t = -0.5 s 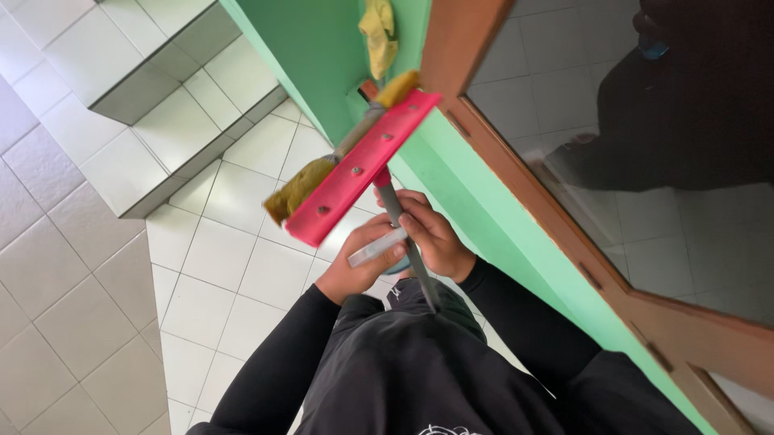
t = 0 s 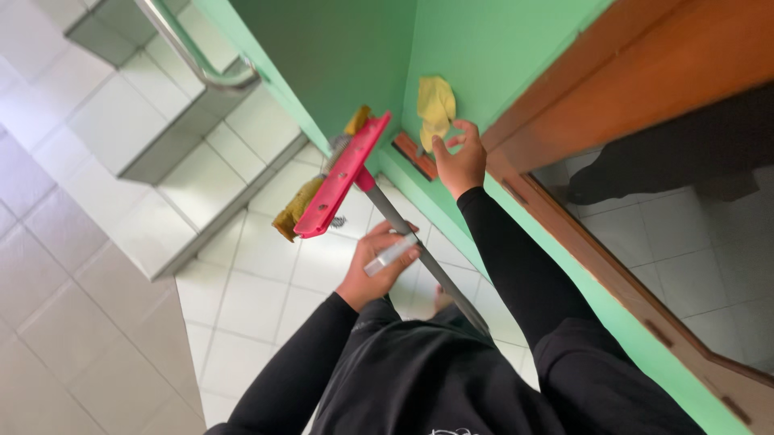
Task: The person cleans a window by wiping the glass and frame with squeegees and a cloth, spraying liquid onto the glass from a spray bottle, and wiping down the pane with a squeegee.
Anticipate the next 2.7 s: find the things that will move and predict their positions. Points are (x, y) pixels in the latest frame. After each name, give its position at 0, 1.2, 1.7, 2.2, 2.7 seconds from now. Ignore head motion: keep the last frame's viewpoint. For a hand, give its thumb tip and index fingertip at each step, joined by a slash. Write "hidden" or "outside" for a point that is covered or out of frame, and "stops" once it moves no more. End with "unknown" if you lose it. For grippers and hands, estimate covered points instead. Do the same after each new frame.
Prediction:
pink squeegee with gray handle: (351, 175) (549, 316) (616, 424) outside outside
spray bottle with white nozzle: (392, 256) (498, 402) outside outside outside
yellow cloth: (435, 111) outside outside outside outside
left hand: (418, 254)/(419, 249) (520, 425)/(531, 421) outside outside outside
right hand: (439, 141)/(454, 126) (560, 432)/outside outside outside outside

